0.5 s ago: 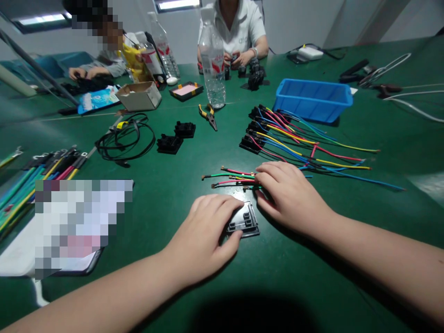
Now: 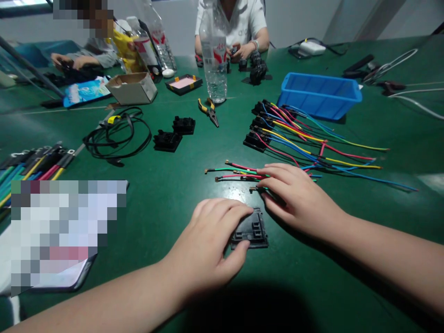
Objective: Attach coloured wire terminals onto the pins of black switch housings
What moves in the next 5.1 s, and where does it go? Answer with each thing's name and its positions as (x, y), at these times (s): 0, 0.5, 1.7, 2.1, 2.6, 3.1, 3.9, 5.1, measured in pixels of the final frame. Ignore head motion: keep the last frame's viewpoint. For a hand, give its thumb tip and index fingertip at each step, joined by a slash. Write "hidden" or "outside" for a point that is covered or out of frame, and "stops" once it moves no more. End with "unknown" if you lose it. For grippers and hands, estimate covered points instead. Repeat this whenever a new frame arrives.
right hand: (264, 196)/(257, 189) (265, 199)/(261, 196) (269, 189)/(262, 178) (270, 188)/(266, 187) (271, 188)/(267, 186) (273, 186)/(268, 185) (272, 182)/(270, 182) (274, 193)/(264, 190)

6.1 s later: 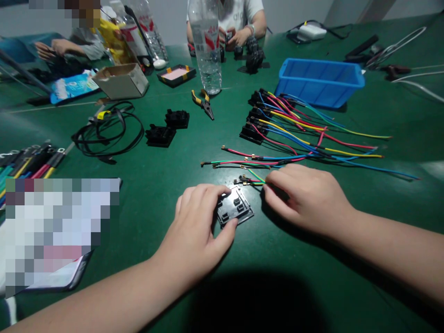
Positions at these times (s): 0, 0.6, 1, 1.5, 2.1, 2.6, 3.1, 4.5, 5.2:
green and yellow wire: (259, 178) (260, 184) (260, 204) (259, 206) (259, 205) (258, 200) (243, 204) stops
left hand: (230, 218)/(230, 196) (220, 218)/(230, 191) (225, 215)/(228, 189) (221, 212)/(225, 206) (222, 210)/(225, 211) (227, 210)/(227, 212) (228, 212)/(227, 214) (218, 218)/(231, 209) (220, 217)/(234, 209)
right hand: (267, 188)/(272, 192) (266, 192)/(262, 193) (268, 207)/(264, 210) (267, 210)/(266, 214) (265, 209)/(262, 211) (268, 202)/(262, 202) (270, 207)/(246, 208) (273, 208)/(247, 208) (273, 204)/(246, 208)

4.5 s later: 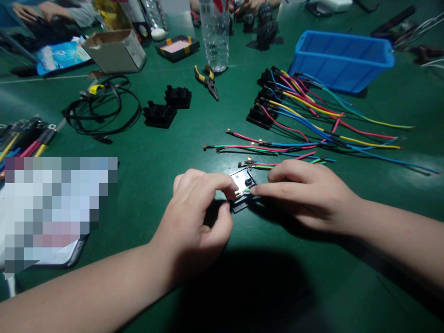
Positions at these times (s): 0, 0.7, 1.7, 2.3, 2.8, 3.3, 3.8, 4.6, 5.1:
black switch housing: (241, 191) (240, 190) (241, 190) (241, 190) (241, 190) (241, 194) (247, 200) stops
green and yellow wire: (248, 191) (247, 191) (255, 191) (255, 192) (255, 192) (267, 199) (272, 213) stops
left hand: (221, 203)/(236, 195) (223, 202)/(239, 195) (226, 202)/(241, 196) (229, 208)/(244, 201) (232, 203)/(248, 190) (243, 208)/(238, 184) (243, 211)/(249, 185) (235, 210)/(246, 182) (239, 209)/(245, 185)
right hand: (281, 196)/(253, 195) (281, 192)/(252, 194) (275, 198)/(264, 200) (273, 198)/(263, 200) (274, 203)/(265, 207) (282, 190)/(268, 178) (264, 219)/(246, 183) (264, 219)/(249, 186) (261, 219)/(244, 184)

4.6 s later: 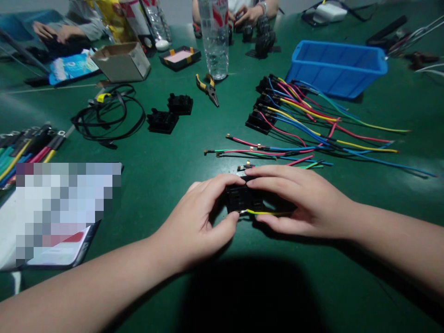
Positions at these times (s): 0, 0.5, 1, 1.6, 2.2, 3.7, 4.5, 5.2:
green and yellow wire: (272, 214) (271, 213) (273, 215) (272, 215) (274, 215) (276, 219) stops
left hand: (234, 212)/(244, 186) (238, 211)/(244, 188) (237, 212)/(243, 190) (238, 214)/(243, 192) (244, 217)/(244, 195) (239, 211)/(241, 196) (239, 212)/(241, 197) (237, 210)/(236, 171)
right hand: (262, 221)/(247, 189) (259, 221)/(243, 187) (260, 222)/(244, 190) (260, 223)/(245, 194) (265, 216)/(246, 196) (269, 178)/(263, 170) (271, 179)/(262, 174) (268, 190)/(258, 188)

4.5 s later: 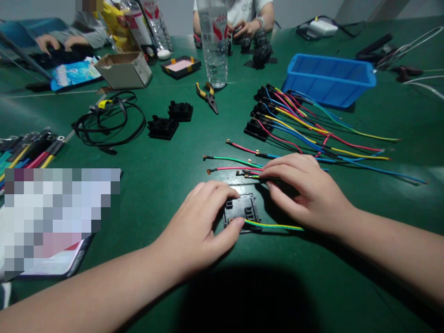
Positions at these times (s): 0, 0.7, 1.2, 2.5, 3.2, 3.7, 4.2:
left hand: (238, 218)/(240, 203) (236, 216)/(235, 178) (237, 216)/(239, 176) (237, 217)/(238, 178) (239, 217)/(243, 197) stops
right hand: (269, 186)/(260, 181) (266, 196)/(256, 194) (269, 197)/(254, 197) (272, 184)/(262, 180) (275, 180)/(259, 174) (263, 187)/(260, 180) (266, 186)/(264, 184)

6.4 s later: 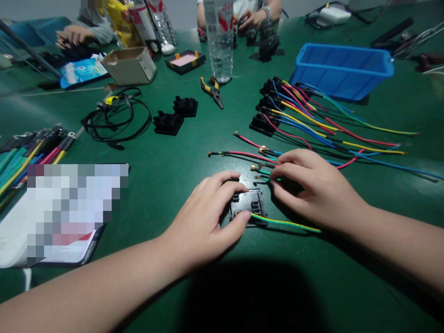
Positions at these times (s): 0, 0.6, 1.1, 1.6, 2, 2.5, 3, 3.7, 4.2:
right hand: (274, 182)/(271, 182) (278, 180)/(271, 177) (276, 179)/(273, 182) (279, 181)/(269, 181) (282, 181)/(270, 180) (277, 182)/(268, 181) (279, 181)/(267, 180) (277, 184)/(266, 183) (273, 191)/(262, 188)

